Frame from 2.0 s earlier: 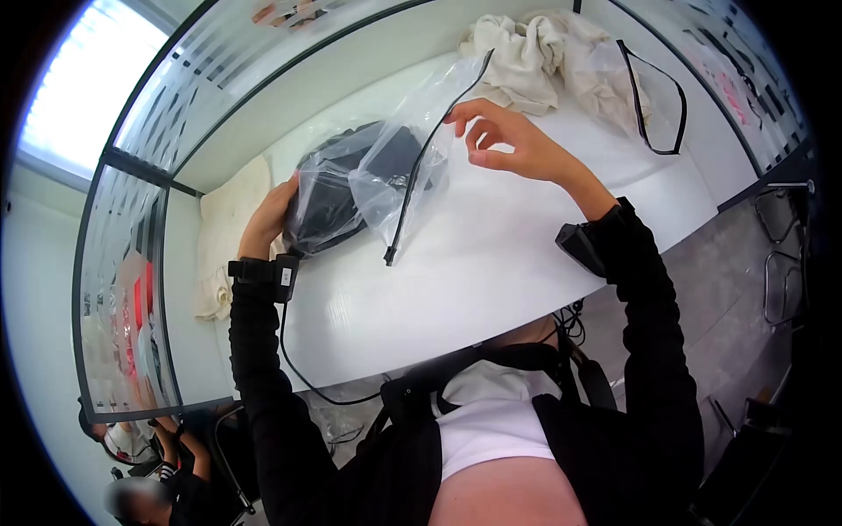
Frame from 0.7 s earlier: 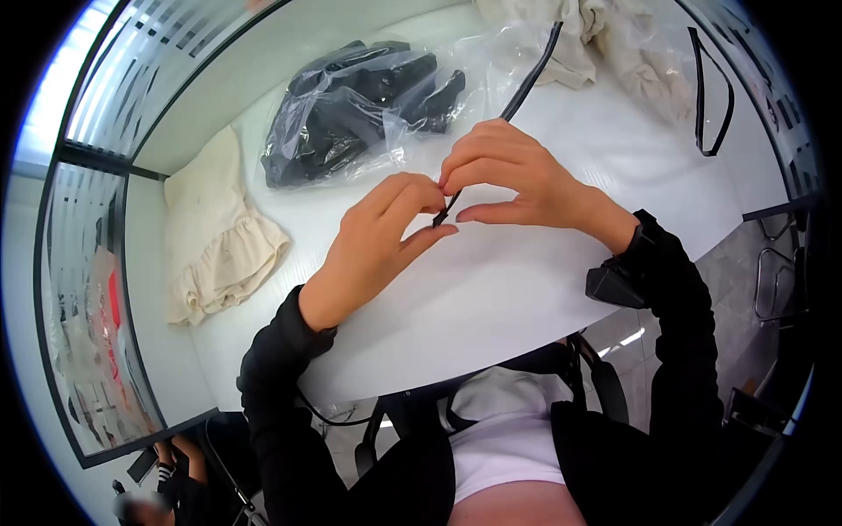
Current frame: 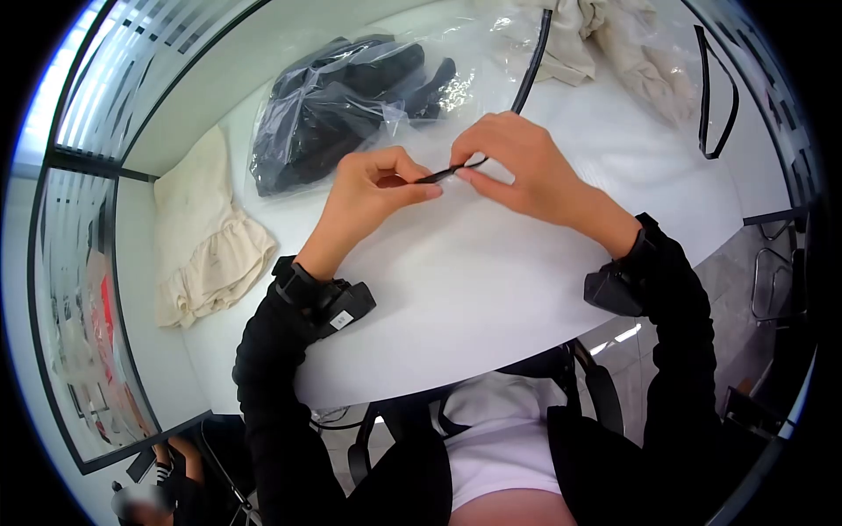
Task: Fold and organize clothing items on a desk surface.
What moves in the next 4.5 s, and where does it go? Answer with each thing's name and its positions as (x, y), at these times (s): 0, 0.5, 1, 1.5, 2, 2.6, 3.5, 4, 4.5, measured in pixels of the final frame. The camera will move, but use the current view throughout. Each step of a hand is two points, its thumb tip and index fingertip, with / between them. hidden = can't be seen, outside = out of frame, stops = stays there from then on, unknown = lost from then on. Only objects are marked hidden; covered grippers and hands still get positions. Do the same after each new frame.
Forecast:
clear plastic bag with black zipper: (401, 116) (402, 128) (398, 128) (400, 132) (402, 131) (406, 138) (502, 178) (269, 173) (161, 212)
black long-sleeved jacket: (342, 110) (342, 110) (342, 110) (342, 110) (342, 110) (342, 110) (442, 174) (424, 137) (416, 126)
left hand: (432, 191)/(418, 188) (419, 263)/(399, 246) (423, 240)/(416, 235) (418, 238)/(413, 234) (419, 237)/(413, 233) (337, 139)/(350, 153) (405, 197)/(389, 193) (114, 179)/(121, 167) (70, 289)/(63, 297)
right hand: (472, 173)/(469, 159) (562, 62)/(564, 55) (544, 124)/(547, 130) (546, 84)/(555, 105) (548, 95)/(541, 98) (494, 158)/(455, 117) (501, 194)/(438, 131) (512, 168)/(498, 121) (538, 115)/(523, 61)

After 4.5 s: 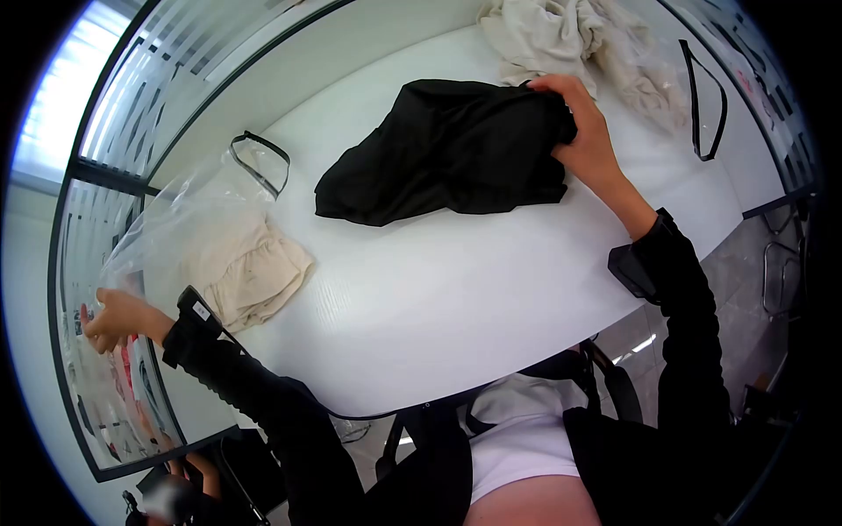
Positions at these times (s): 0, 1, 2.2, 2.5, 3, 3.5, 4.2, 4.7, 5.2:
clear plastic bag with black zipper: (191, 230) (233, 243) stops
black long-sleeved jacket: (450, 151) (464, 170) (444, 186) (447, 177) (452, 207) (462, 233) (466, 203) (479, 198) (464, 186)
left hand: (96, 298)/(88, 305) (455, 244)/(467, 195) (315, 147)/(352, 138) (311, 145)/(336, 127) (368, 162)/(373, 149) (384, 201)/(395, 182) (358, 158)/(358, 146) (395, 220)/(383, 164) (236, 138)/(243, 127)
right hand: (549, 137)/(535, 90) (532, 204)/(518, 197) (520, 194)/(501, 177) (521, 203)/(512, 201) (534, 214)/(524, 225) (512, 230)/(479, 204) (554, 114)/(538, 102) (593, 88)/(587, 66) (588, 97)/(575, 79)

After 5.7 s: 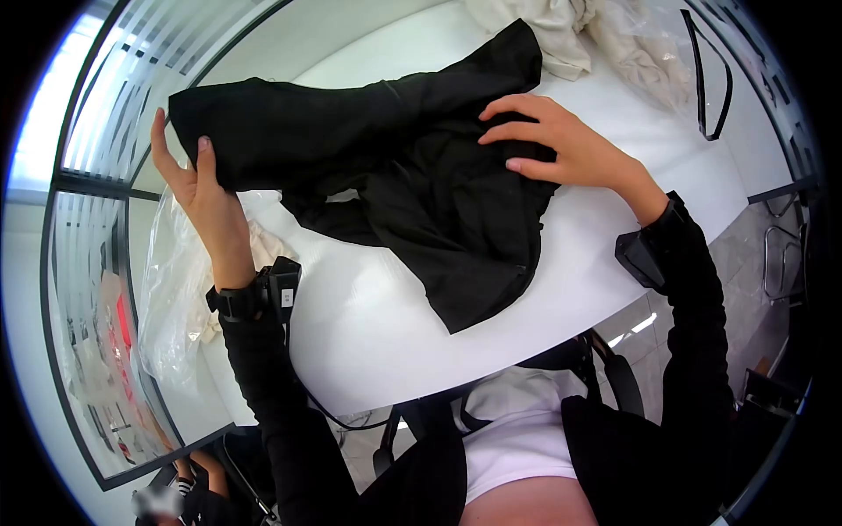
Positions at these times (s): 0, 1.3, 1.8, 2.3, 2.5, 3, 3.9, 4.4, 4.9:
black long-sleeved jacket: (428, 178) (461, 262) (457, 257) (459, 256) (460, 253) (445, 241) (428, 236) (424, 224) (432, 240)
left hand: (204, 135)/(174, 110) (394, 218)/(413, 143) (321, 288)/(322, 271) (403, 224)/(433, 189) (423, 193)/(459, 154) (402, 111)/(422, 62) (284, 157)/(291, 126) (279, 165)/(255, 130) (381, 157)/(378, 103)
right hand: (516, 159)/(500, 145) (546, 166)/(554, 144) (553, 133)/(548, 104) (551, 153)/(540, 118) (551, 155)/(536, 96) (555, 154)/(532, 91) (473, 80)/(459, 65) (459, 55)/(434, 32) (504, 151)/(485, 138)

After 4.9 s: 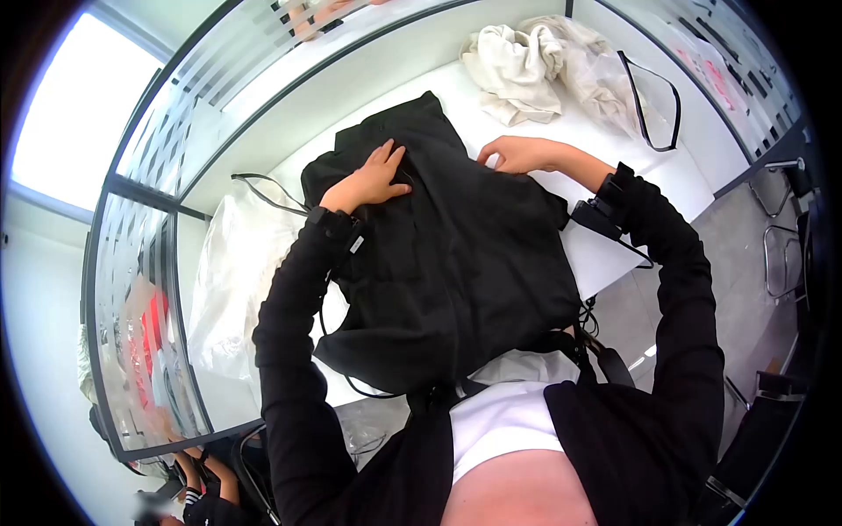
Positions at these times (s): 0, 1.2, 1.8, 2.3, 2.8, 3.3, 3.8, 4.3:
black long-sleeved jacket: (445, 256) (451, 239) (454, 228) (455, 235) (460, 234) (461, 235) (445, 236) (444, 240)
left hand: (405, 190)/(401, 149) (389, 188)/(372, 138) unknown
right hand: (493, 181)/(481, 173) (570, 53)/(560, 55) outside outside outside outside (566, 51)/(555, 31) (459, 170)/(422, 130)

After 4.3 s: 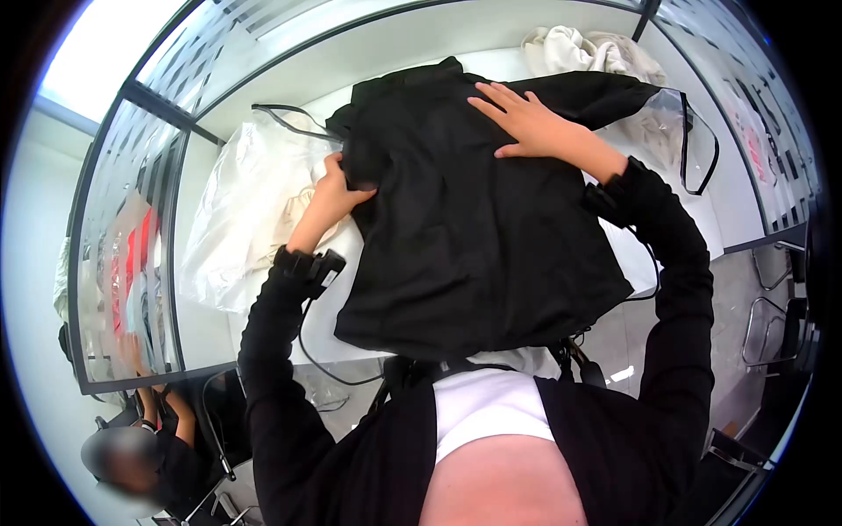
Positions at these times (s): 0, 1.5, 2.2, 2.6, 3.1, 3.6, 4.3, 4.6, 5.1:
black long-sleeved jacket: (467, 217) (469, 215) (468, 214) (466, 205) (460, 198) (476, 202) (462, 206) (463, 207) (467, 220)
left hand: (373, 187)/(349, 161) (90, 142)/(97, 116) (296, 127)/(304, 119) (396, 135)/(368, 99) (392, 123)/(367, 89) (362, 299)/(372, 252) (350, 298)/(351, 291) (342, 301)/(345, 295) (336, 331)/(336, 321)

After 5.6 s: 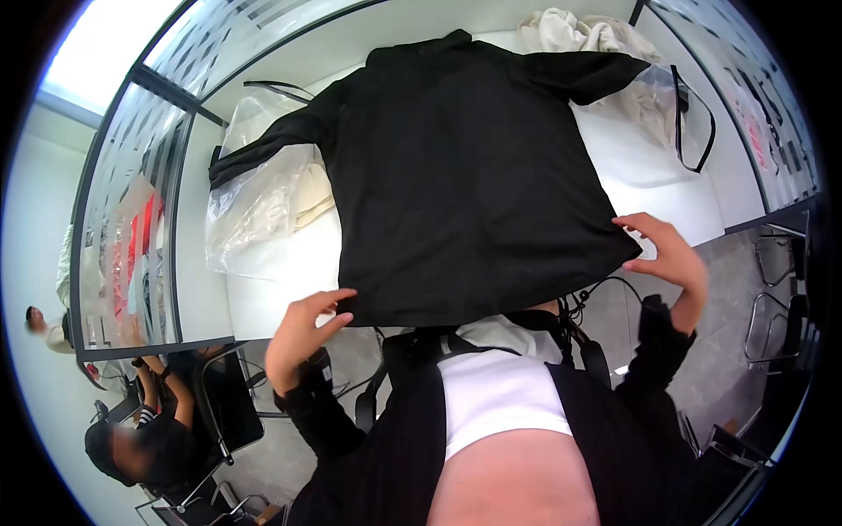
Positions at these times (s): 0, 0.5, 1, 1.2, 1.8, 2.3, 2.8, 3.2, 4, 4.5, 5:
black long-sleeved jacket: (463, 181) (463, 181) (441, 164) (444, 166) (444, 172) (433, 153) (424, 142) (431, 159) (452, 176) stops
left hand: (348, 318)/(350, 292) (247, 89)/(253, 91) (240, 153)/(217, 166) (241, 166)/(221, 176) (237, 175)/(225, 181) (192, 160)/(179, 148) (158, 181)/(142, 168) (329, 84)/(332, 54) (309, 153)/(309, 121) (307, 108)/(306, 102) (305, 106)/(301, 103)
right hand: (635, 265)/(621, 228) (427, 56)/(419, 55) (388, 97)/(381, 101) (393, 98)/(389, 103) (395, 100)/(391, 104) (394, 100)/(392, 105) (394, 101)/(392, 105) (412, 52)/(400, 81) (502, 68)/(515, 72) (521, 29)/(520, 26) (551, 33)/(543, 30)

